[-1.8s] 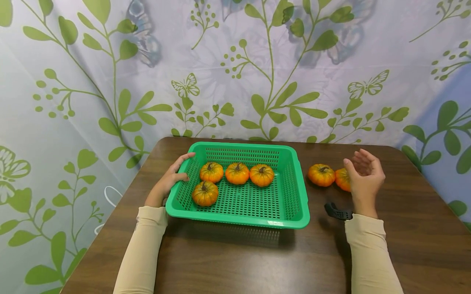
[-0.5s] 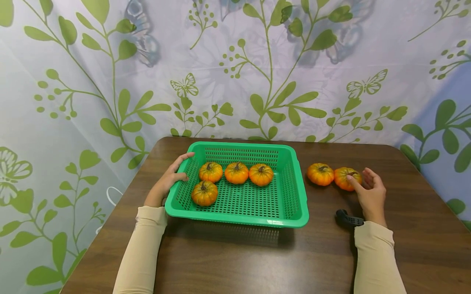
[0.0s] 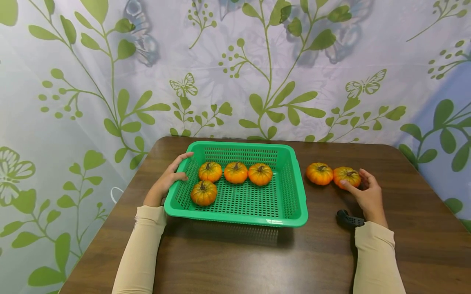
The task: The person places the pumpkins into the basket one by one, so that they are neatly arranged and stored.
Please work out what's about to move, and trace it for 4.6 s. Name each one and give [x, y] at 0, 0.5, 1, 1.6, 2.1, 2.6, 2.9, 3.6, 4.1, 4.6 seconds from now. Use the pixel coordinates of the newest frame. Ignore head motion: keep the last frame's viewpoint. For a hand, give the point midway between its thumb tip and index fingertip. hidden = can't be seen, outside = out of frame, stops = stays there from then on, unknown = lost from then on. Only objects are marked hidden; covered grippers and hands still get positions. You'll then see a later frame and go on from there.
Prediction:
small orange pumpkin: [347, 177] [347, 177] [348, 177] [349, 173] [350, 164] [344, 160] [337, 161] [322, 163] [312, 165] [302, 168]
right hand: [357, 175] [356, 178] [356, 177] [357, 172] [359, 164] [353, 159] [346, 159] [329, 162] [319, 164] [309, 167]

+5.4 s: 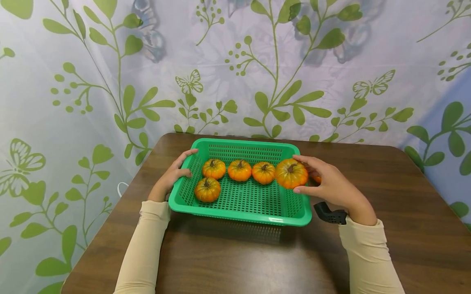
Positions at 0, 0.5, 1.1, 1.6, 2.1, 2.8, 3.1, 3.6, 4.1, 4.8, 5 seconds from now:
small orange pumpkin: [291, 174] [284, 176] [270, 180] [259, 183] [252, 183] [245, 190] [243, 192] [235, 192] stops
right hand: [298, 173] [290, 175] [276, 179] [264, 180] [256, 181] [248, 189] [246, 190] [242, 190] [240, 187] [246, 177] [249, 175]

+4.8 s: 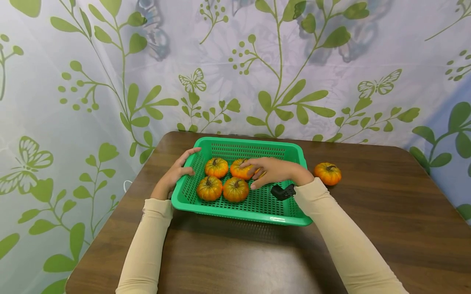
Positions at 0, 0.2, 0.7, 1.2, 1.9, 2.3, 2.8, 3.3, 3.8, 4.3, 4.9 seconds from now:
small orange pumpkin: [327, 174] [327, 174] [327, 174] [327, 174] [327, 174] [327, 174] [327, 174] [327, 174] [330, 173] [331, 174] [334, 166]
right hand: [248, 177] [252, 174] [264, 171] [285, 160] [322, 146] [338, 149] [345, 158] [340, 165] [337, 169] [337, 171] [339, 164]

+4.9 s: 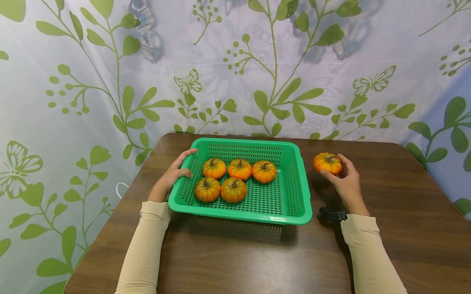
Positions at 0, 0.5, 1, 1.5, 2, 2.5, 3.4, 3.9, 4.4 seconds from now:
small orange pumpkin: [327, 164] [325, 158] [316, 158] [305, 165] [295, 172] [286, 177] [273, 187] [268, 190] [267, 192]
right hand: [336, 162] [333, 156] [324, 157] [313, 163] [301, 172] [293, 177] [279, 186] [273, 190] [270, 193]

